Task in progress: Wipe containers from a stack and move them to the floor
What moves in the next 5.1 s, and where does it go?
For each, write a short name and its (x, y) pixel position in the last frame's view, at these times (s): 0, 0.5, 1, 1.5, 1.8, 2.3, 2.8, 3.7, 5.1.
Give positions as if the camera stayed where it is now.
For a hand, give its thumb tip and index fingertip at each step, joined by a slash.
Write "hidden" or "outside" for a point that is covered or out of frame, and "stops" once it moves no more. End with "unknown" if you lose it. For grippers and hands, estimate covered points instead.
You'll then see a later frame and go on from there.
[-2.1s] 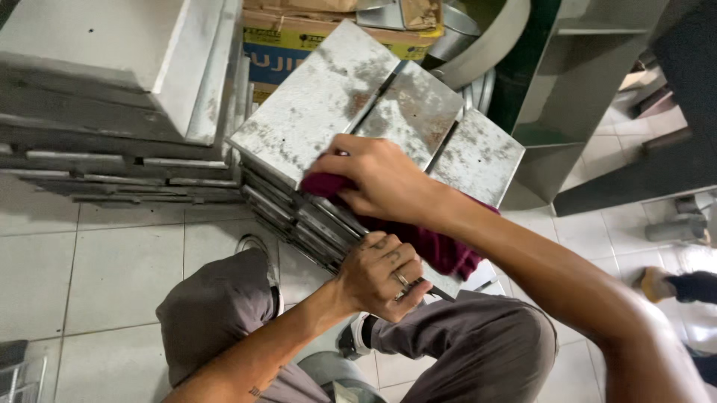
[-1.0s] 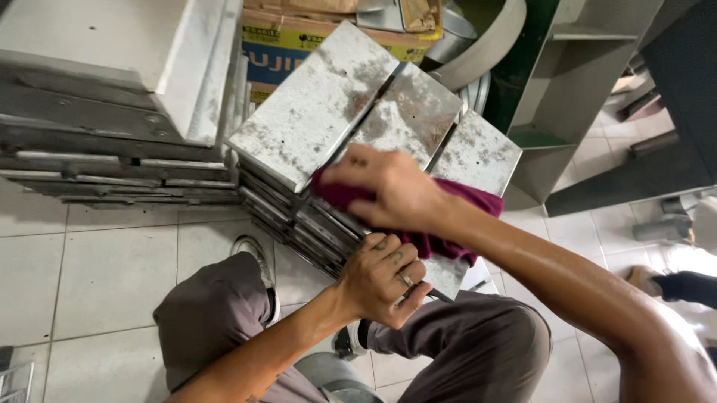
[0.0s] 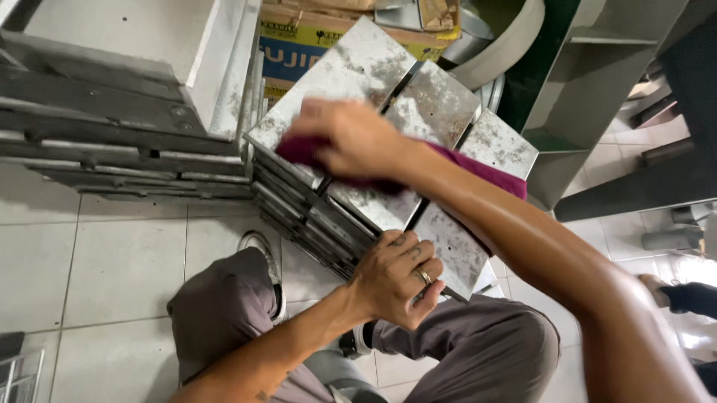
maroon cloth: (414, 168) (397, 186) (437, 177) (449, 184) (439, 171) (437, 170) (503, 216) (454, 248) (519, 221)
left hand: (442, 287)/(431, 280) (442, 286)/(430, 278) (437, 284)/(426, 279) (444, 294)/(422, 285) (449, 297)/(427, 287) (452, 276)/(441, 272) (402, 166)/(401, 123) (409, 153)/(404, 115) (457, 288)/(445, 285)
right hand: (324, 144)/(287, 151) (333, 155)/(305, 142) (411, 111)/(394, 94) (441, 135)/(425, 101) (416, 124)/(419, 102) (414, 141)/(416, 112) (495, 238)/(500, 186) (450, 265)/(440, 229) (506, 202)/(509, 191)

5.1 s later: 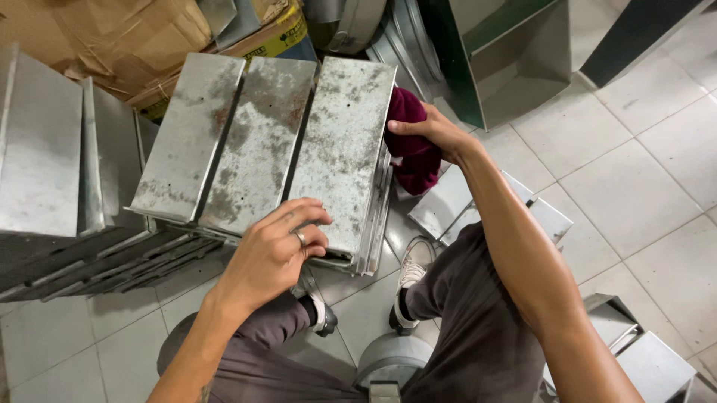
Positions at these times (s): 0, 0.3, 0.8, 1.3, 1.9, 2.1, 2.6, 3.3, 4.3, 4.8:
maroon cloth: (412, 146) (421, 150) (416, 149) (420, 145) (476, 162) (470, 142) (251, 179) (263, 205) (319, 111) (197, 239)
stained rectangular metal pan lid: (342, 157) (361, 94) (369, 35) (300, 39) (205, 175) (208, 183) (249, 190) (237, 185) (201, 178) (163, 172)
left hand: (331, 253)/(320, 255) (348, 186)/(336, 184) (354, 39)/(360, 48) (175, 28)/(199, 32) (105, 242)/(104, 229) (192, 275)/(170, 280) (254, 280)/(270, 234) (268, 260)/(271, 237) (173, 244)/(199, 186) (168, 231)/(177, 234)
right hand: (380, 137)/(389, 122) (385, 141)/(388, 113) (389, 141)/(383, 113) (411, 120)/(410, 110) (520, 121)/(508, 108) (519, 91)/(522, 70) (227, 187)/(194, 158) (239, 216)/(210, 198) (294, 82)/(288, 58) (152, 241)/(131, 208)

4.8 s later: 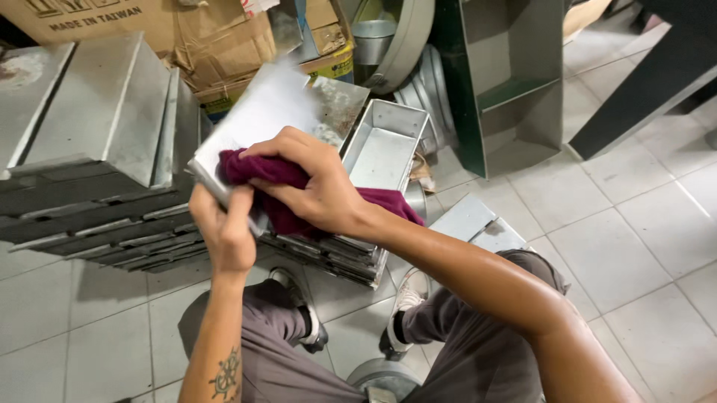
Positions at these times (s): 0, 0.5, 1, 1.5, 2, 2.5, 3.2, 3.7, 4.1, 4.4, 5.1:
maroon cloth: (286, 190) (280, 196) (345, 175) (339, 193) (362, 179) (320, 211) (372, 173) (365, 180) (372, 138) (378, 156) (478, 153)
stained rectangular metal pan lid: (260, 140) (279, 159) (272, 183) (290, 197) (285, 194) (263, 144) (270, 170) (270, 199) (289, 221) (305, 218) (359, 138)
left hand: (251, 187)/(255, 192) (237, 203)/(227, 164) (261, 222)/(244, 197) (298, 243)/(282, 216) (284, 242)/(256, 218) (265, 228)/(236, 205) (255, 278)/(219, 222) (241, 313)/(208, 261) (263, 342)/(233, 288) (280, 331)/(262, 287) (332, 220)/(367, 175)
right hand: (252, 184)/(248, 154) (256, 213)/(240, 178) (320, 122)/(314, 96) (309, 142)/(289, 118) (340, 146)/(319, 129) (326, 214)/(295, 203) (359, 121)/(334, 100) (374, 147)/(362, 124) (363, 107)/(352, 85) (369, 122)/(369, 100) (493, 113)/(500, 92)

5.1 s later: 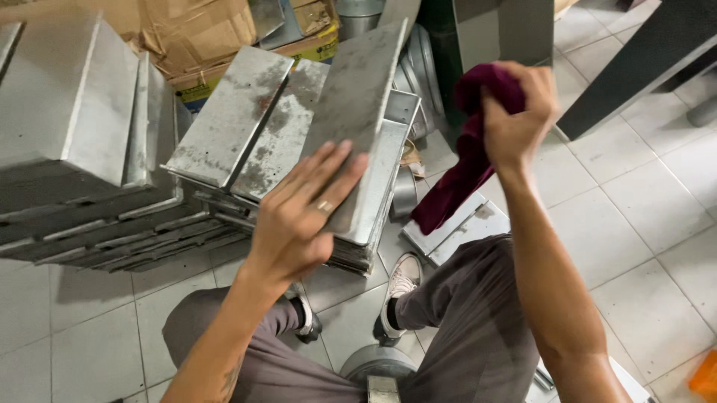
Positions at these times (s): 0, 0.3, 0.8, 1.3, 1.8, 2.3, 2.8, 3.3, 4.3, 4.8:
maroon cloth: (473, 140) (439, 162) (437, 180) (440, 179) (432, 181) (429, 183) (428, 180) (441, 178) (447, 179) (442, 182)
stained rectangular metal pan lid: (350, 129) (374, 129) (381, 144) (384, 145) (379, 159) (384, 137) (397, 97) (396, 99) (403, 85) (373, 157)
left hand: (323, 217)/(360, 168) (370, 190)/(407, 157) (344, 222)/(392, 197) (361, 215)/(400, 194) (386, 273)/(403, 219) (386, 243)/(392, 198) (392, 153)/(381, 148) (392, 172)/(379, 171) (400, 135)/(391, 140) (364, 256)/(353, 256)
right hand: (488, 97)/(496, 75) (445, 146)/(448, 128) (437, 157)/(443, 140) (440, 159)/(446, 143) (430, 167)/(437, 146) (429, 165)/(435, 148) (431, 162)/(438, 145) (440, 162)/(449, 145) stops

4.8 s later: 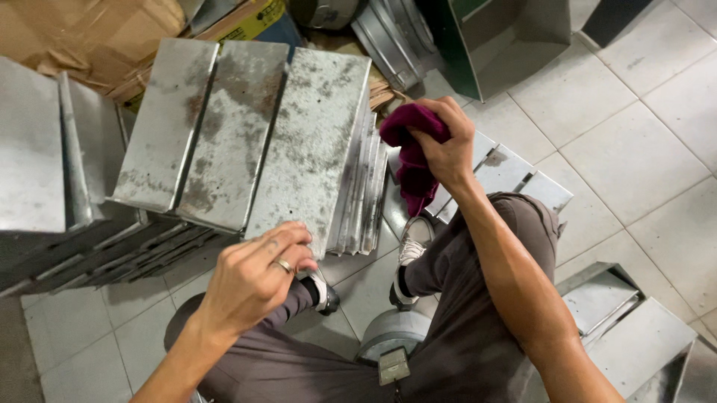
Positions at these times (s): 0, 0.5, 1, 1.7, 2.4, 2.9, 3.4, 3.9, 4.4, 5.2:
maroon cloth: (411, 151) (407, 153) (405, 169) (428, 80) (428, 122) (442, 90) (400, 143) (385, 138) (387, 131) (390, 103)
stained rectangular metal pan lid: (310, 146) (305, 124) (235, 58) (391, 9) (408, 19) (399, 14) (350, 99) (329, 85) (328, 101) (328, 71)
left hand: (316, 261)/(307, 262) (306, 223)/(298, 227) (191, 82)/(191, 92) outside outside unknown
right hand: (409, 130)/(414, 110) (405, 133)/(409, 111) (384, 163)/(394, 112) outside/(462, 12) (437, 25)/(446, 34) (431, 19)/(437, 23) (378, 87)/(382, 83) (365, 88)/(372, 89) (363, 94)/(370, 89) (368, 62)/(373, 60)

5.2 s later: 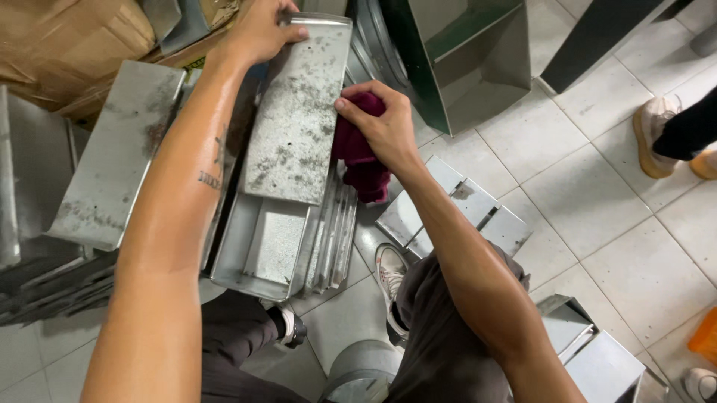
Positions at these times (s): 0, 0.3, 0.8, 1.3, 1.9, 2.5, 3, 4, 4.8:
maroon cloth: (358, 148) (360, 175) (365, 187) (394, 152) (347, 179) (362, 164) (360, 152) (366, 152) (346, 174)
stained rectangular metal pan lid: (298, 110) (291, 142) (304, 109) (291, 30) (267, 145) (265, 142) (255, 136) (281, 175) (268, 174)
left hand: (318, 31)/(306, 21) (300, 56)/(298, 40) outside (113, 13)/(111, 3) (261, 255)/(260, 222) (218, 227)/(209, 234) (203, 195)/(199, 217) (286, 285)/(271, 283) (256, 269)/(251, 275)
right hand: (337, 107)/(343, 105) (325, 144)/(339, 137) (328, 141)/(343, 152) (406, 79)/(392, 99) (324, 121)/(324, 125) (336, 115)/(334, 97) (336, 105)/(349, 106) (341, 99)/(368, 108) (323, 120)/(328, 106)

